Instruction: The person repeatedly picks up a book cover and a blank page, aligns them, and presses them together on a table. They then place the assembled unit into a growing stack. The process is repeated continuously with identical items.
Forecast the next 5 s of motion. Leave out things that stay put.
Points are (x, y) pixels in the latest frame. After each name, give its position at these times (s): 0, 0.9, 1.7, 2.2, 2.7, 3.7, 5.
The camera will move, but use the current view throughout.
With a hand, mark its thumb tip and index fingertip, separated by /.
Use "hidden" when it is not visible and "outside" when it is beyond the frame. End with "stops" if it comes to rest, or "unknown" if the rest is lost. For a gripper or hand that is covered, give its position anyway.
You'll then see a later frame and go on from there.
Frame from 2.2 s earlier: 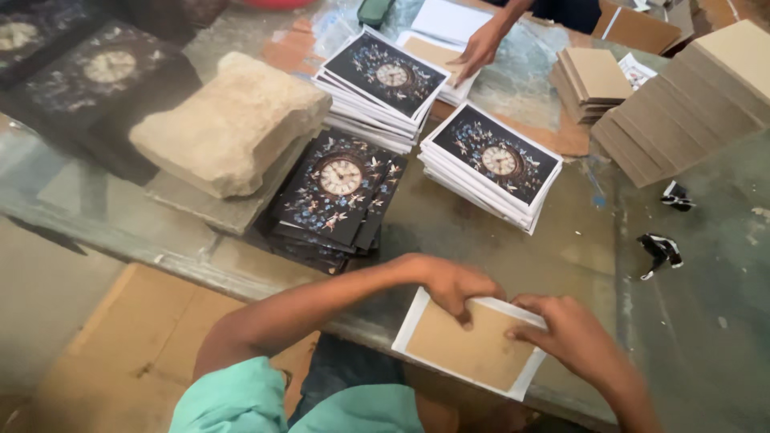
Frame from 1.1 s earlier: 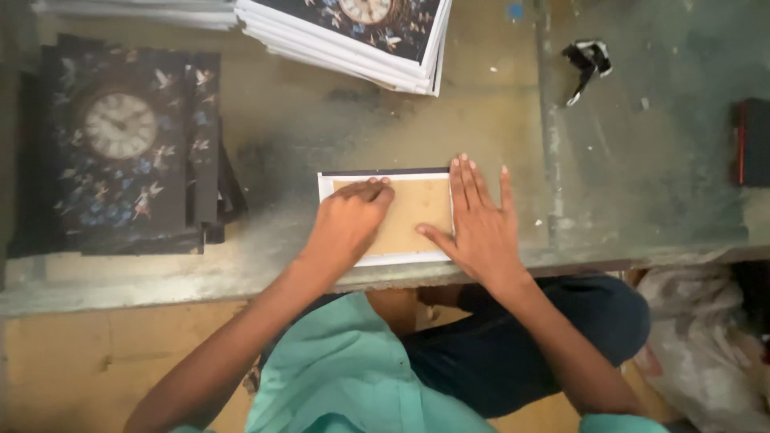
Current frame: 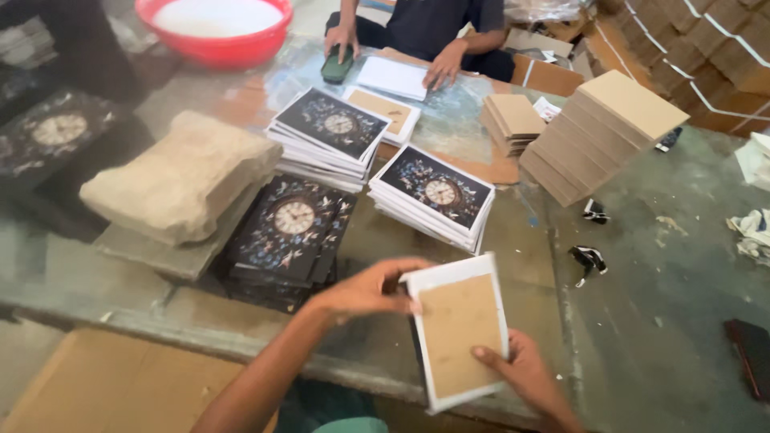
black clock-print book cover with cardboard backing: (458, 333) (445, 334) (437, 325) (438, 324) (448, 352) (444, 363) (424, 361)
left hand: (422, 313)/(438, 283) (417, 326)/(438, 301) (431, 348)/(429, 299) (433, 290)/(419, 288) (430, 294)/(436, 315) (427, 295)/(426, 306) (434, 314)/(439, 305)
right hand: (475, 352)/(470, 342) (462, 328)/(467, 309) (440, 347)/(482, 303) (430, 362)/(489, 292) (479, 321)/(465, 319) (481, 318)/(475, 322) (434, 346)/(438, 304)

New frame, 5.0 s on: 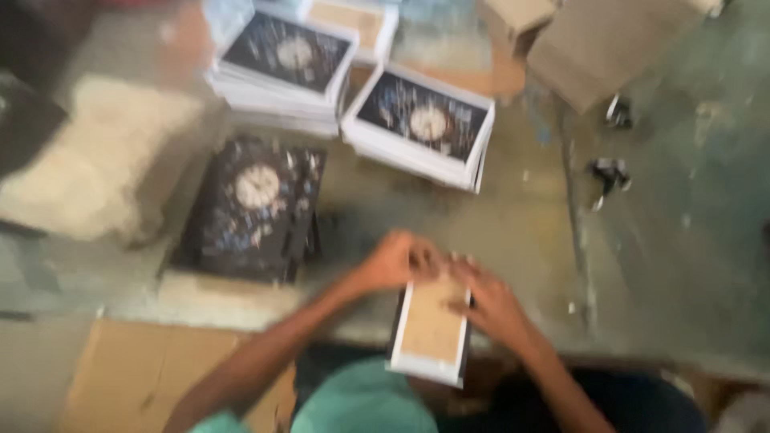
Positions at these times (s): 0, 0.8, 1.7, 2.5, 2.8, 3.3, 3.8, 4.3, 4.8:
black clock-print book cover with cardboard backing: (433, 322) (423, 309) (474, 163) (463, 296) (460, 300) (459, 302) (427, 310) (428, 318) (429, 306)
left hand: (440, 272)/(446, 261) (513, 230)/(546, 211) (435, 231)/(440, 220) (439, 236)/(442, 263) (444, 249)/(450, 260) (422, 266)/(430, 251) (407, 256)/(412, 249) (416, 294)/(427, 274) (426, 229)/(425, 243)
right hand: (443, 304)/(445, 258) (435, 293)/(512, 246) (528, 269)/(551, 231) (510, 254)/(490, 252) (497, 263)/(486, 250) (495, 262)/(482, 251) (462, 279)/(464, 263) (435, 312)/(445, 251) (430, 305)/(430, 273)

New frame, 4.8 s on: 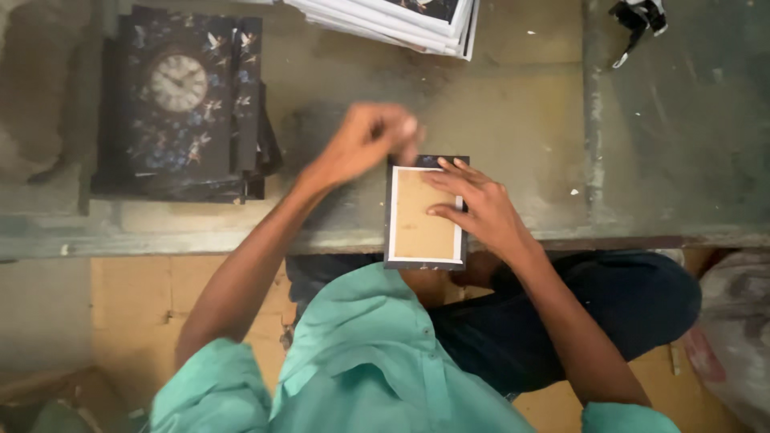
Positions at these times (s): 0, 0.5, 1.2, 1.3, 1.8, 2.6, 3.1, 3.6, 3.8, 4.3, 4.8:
black clock-print book cover with cardboard backing: (427, 213) (421, 215) (427, 209) (418, 213) (186, 90) stops
left hand: (417, 124)/(417, 141) (475, 104)/(504, 65) (473, 168)/(460, 147) (440, 177)/(437, 160) (181, 161)/(144, 135) (439, 26)/(434, 23) outside (433, 30)/(439, 16) (433, 19)/(433, 16) (454, 30)/(445, 22) outside
right hand: (428, 213)/(426, 176) (426, 209)/(496, 146) (416, 243)/(490, 159) (420, 236)/(500, 169) (457, 206)/(457, 186) (451, 206)/(464, 169) (452, 205)/(463, 171) (452, 207)/(460, 173) stops

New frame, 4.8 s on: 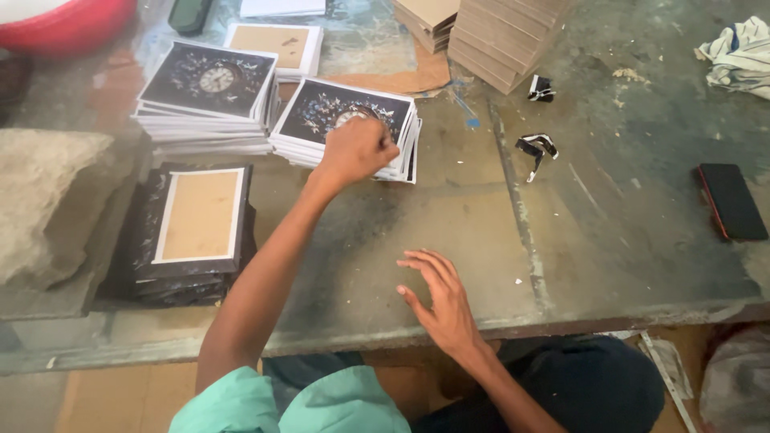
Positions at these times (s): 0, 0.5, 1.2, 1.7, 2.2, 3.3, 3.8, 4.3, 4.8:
black clock-print book cover with cardboard backing: (345, 120) (345, 120) (346, 116) (332, 99) (328, 67) (337, 220) (352, 301) (370, 270) (377, 255)
left hand: (391, 147)/(381, 150) (396, 167)/(393, 153) (383, 139)/(371, 135) (390, 160)/(378, 152) (384, 135)/(377, 139) (304, 159)/(332, 165) (369, 287)/(394, 258) (372, 273)/(388, 248) (369, 275)/(387, 253)
right hand: (400, 288)/(403, 262) (403, 289)/(404, 264) (401, 287)/(404, 264) (408, 267)/(408, 250) (441, 255)/(441, 252) (432, 267)/(430, 222) (409, 280)/(407, 246) (421, 264)/(419, 255) (390, 272)/(390, 243)

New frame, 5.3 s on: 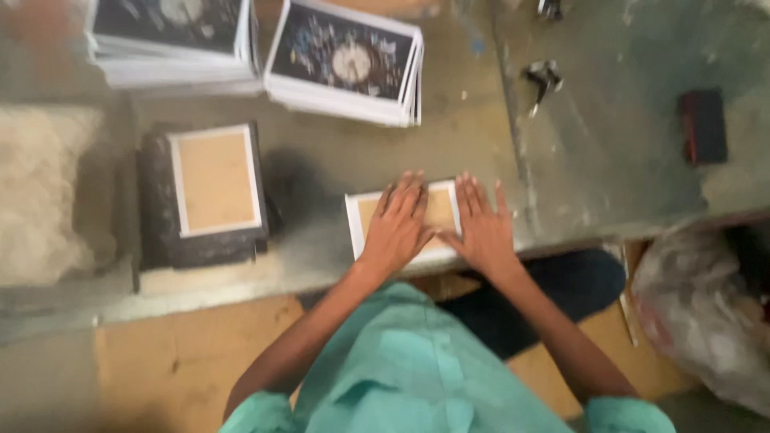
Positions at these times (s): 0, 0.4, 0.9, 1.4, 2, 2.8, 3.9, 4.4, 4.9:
black clock-print book cover with cardboard backing: (409, 221) (399, 230) (421, 220) (419, 254) (419, 214) (418, 232) (418, 238) (418, 240) (406, 250)
left hand: (418, 223)/(415, 187) (365, 234)/(359, 202) (389, 219)/(384, 220) (387, 255)/(413, 225) (390, 215)/(405, 186) (412, 193)/(397, 193) (376, 183)/(391, 207) (382, 179)/(392, 201) (382, 189)/(385, 171)
right hand: (433, 232)/(458, 177) (403, 252)/(421, 203) (426, 246)/(471, 214) (435, 258)/(434, 242) (439, 207)/(436, 189) (405, 263)/(450, 201) (465, 182)/(455, 183) (455, 181)/(447, 182) (429, 207)/(430, 188)

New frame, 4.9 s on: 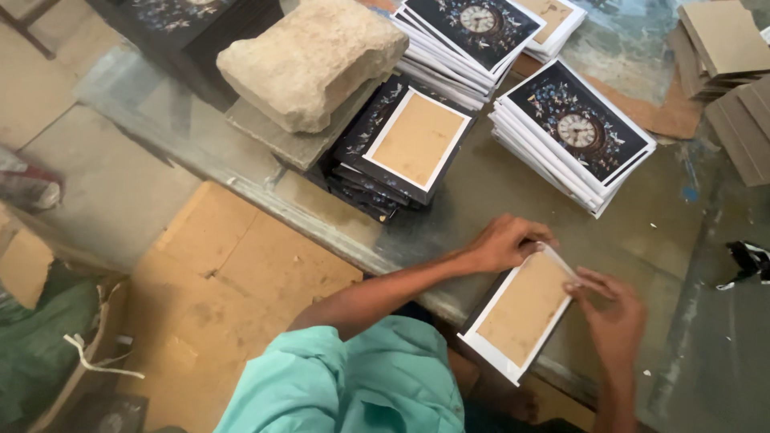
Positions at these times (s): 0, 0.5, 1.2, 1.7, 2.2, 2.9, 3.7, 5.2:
black clock-print book cover with cardboard backing: (522, 313) (519, 326) (526, 308) (524, 304) (535, 304) (565, 301) (567, 317) (517, 306)
left hand: (537, 250)/(552, 238) (528, 293)/(560, 275) (611, 207)/(630, 189) (631, 272)/(679, 263) (594, 274)/(582, 260) (557, 250)/(555, 271) (558, 266)/(558, 276) (516, 257)/(521, 251)
right hand: (572, 291)/(585, 276) (528, 319)/(567, 265) (532, 303)/(570, 272) (529, 298)/(641, 292) (516, 320)/(615, 279) (618, 310)/(611, 293) (633, 308)/(624, 309) (562, 301)/(573, 281)

